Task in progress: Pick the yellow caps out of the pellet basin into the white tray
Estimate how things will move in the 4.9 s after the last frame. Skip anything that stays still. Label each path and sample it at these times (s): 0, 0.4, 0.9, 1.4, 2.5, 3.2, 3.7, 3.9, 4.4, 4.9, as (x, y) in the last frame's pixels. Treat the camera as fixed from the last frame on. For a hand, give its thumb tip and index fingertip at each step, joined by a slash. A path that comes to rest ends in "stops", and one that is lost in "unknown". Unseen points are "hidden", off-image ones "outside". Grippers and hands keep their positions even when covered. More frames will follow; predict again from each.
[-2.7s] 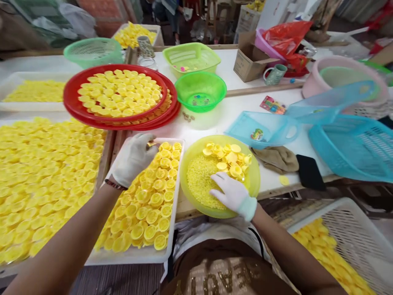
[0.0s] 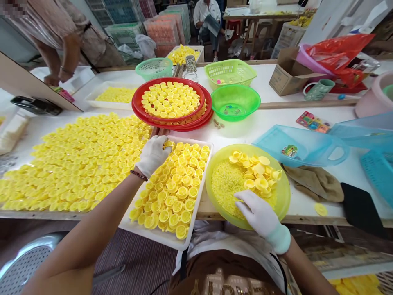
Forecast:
yellow plastic cap: hidden hidden hidden hidden (232, 178) (236, 184) (224, 180) (227, 186) (172, 152) hidden
left hand: (171, 148)/(170, 145) (170, 146)/(172, 142) (187, 143)/(189, 139) (236, 153)/(235, 155) (230, 182)/(232, 176) (235, 189)/(236, 182) (226, 186)/(227, 178) (228, 191)/(228, 183) (173, 156)/(173, 152) (175, 153)/(176, 150)
right hand: (238, 201)/(233, 197) (237, 203)/(231, 199) (228, 189)/(231, 183) (235, 204)/(232, 203) (245, 194)/(242, 194) (246, 179)/(240, 181) (241, 182)/(236, 180) (234, 180)/(228, 177) (246, 198)/(241, 196) (226, 187)/(228, 184)

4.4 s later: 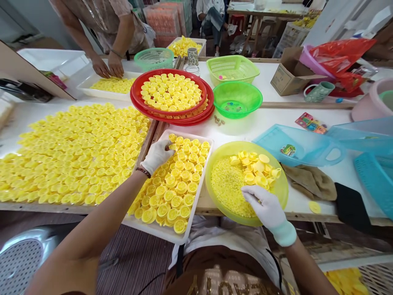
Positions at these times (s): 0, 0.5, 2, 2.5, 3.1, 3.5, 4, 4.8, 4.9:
yellow plastic cap: hidden hidden (235, 164) (234, 174) (232, 182) (236, 186) (213, 169) (170, 143) (169, 144)
left hand: (173, 151)/(173, 147) (175, 148)/(176, 145) (235, 168)/(237, 162) (235, 178)/(236, 172) (232, 187)/(234, 179) (233, 191)/(234, 184) (212, 173)/(211, 163) (167, 147)/(170, 141) (166, 147)/(169, 140)
right hand: (245, 195)/(241, 192) (226, 184)/(228, 181) (246, 182)/(242, 181) (251, 178)/(247, 177) (241, 200)/(240, 202) (245, 184)/(240, 185) (248, 193)/(243, 192) (245, 197)/(239, 194) (244, 197)/(238, 195)

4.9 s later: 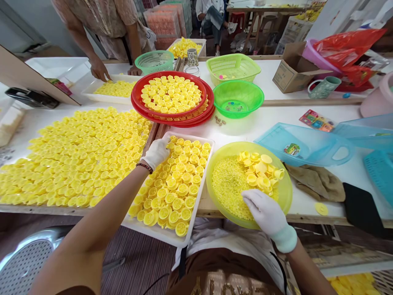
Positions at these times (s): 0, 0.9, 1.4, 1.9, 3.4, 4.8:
yellow plastic cap: hidden hidden (239, 162) (240, 176) (168, 151) hidden
left hand: (167, 149)/(170, 142) (248, 159)/(248, 159) (240, 167)/(240, 160) (239, 180)/(241, 174) (172, 155)/(171, 149) (242, 161)/(242, 153)
right hand: (246, 199)/(240, 197) (233, 200)/(239, 200) (240, 205)/(234, 200) (248, 181)/(243, 174) (240, 196)/(239, 191) (237, 202)/(234, 202)

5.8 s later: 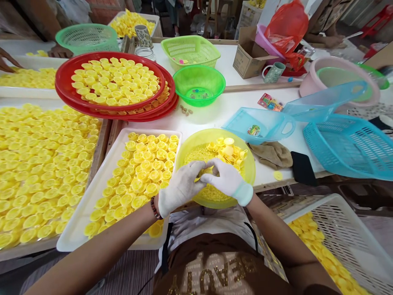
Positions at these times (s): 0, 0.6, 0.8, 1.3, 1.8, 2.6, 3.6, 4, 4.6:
yellow plastic cap: (200, 176) (191, 171) (136, 159) (188, 176) (196, 177) (124, 167) hidden hidden hidden
left hand: (205, 177)/(207, 170) (190, 175)/(187, 166) (143, 164)/(137, 157) (189, 181)/(189, 174) (197, 184)/(196, 173) (128, 170)/(124, 164) (136, 158)/(137, 154) (207, 167)/(210, 166) (210, 176)/(206, 172)
right hand: (204, 175)/(207, 168) (212, 178)/(207, 176) (210, 181)/(206, 179) (189, 179)/(192, 172) (207, 173)/(203, 173) (208, 185)/(206, 184) (199, 187)/(205, 188) (208, 189)/(206, 188) (221, 167)/(216, 166)

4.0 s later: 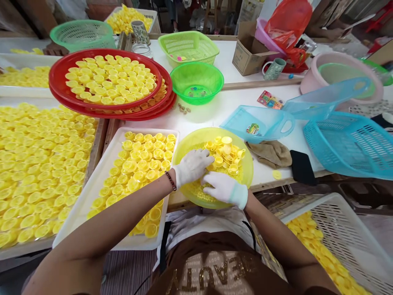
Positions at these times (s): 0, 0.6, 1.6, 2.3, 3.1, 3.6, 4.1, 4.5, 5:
yellow plastic cap: hidden (209, 170) (202, 176) (200, 177) (113, 180) hidden hidden hidden hidden
left hand: (205, 166)/(208, 165) (207, 176)/(203, 172) (202, 180)/(203, 174) (200, 181)/(199, 179) (115, 184)/(114, 181) (129, 172)/(128, 163) (219, 162)/(216, 160) (203, 172)/(205, 166) (201, 177)/(203, 170)
right hand: (206, 189)/(203, 188) (218, 167)/(213, 166) (208, 175)/(208, 168) (203, 176)/(201, 175) (216, 179)/(211, 176) (203, 180)/(202, 175) (209, 189)/(206, 189) (211, 174)/(206, 172) (216, 173)/(214, 172)

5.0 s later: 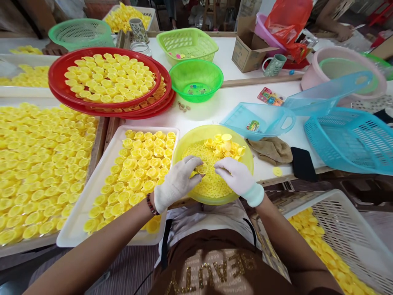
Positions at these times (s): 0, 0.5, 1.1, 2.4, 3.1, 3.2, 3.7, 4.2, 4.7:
yellow plastic cap: hidden hidden hidden hidden (204, 161) (203, 164) (205, 171) (204, 169) (179, 167)
left hand: (201, 174)/(202, 167) (204, 176)/(201, 170) (204, 177)/(201, 170) (182, 157)/(183, 158) (203, 165)/(204, 161) (206, 168)/(206, 163) (204, 171)/(206, 168) (205, 171)/(204, 169) (177, 171)/(177, 164)
right hand: (216, 169)/(214, 169) (219, 168)/(214, 166) (220, 170)/(214, 168) (200, 185)/(204, 182) (209, 164)/(206, 164) (207, 164)/(204, 161) (206, 171)/(209, 164) (207, 169)/(207, 165) (213, 172)/(210, 168)

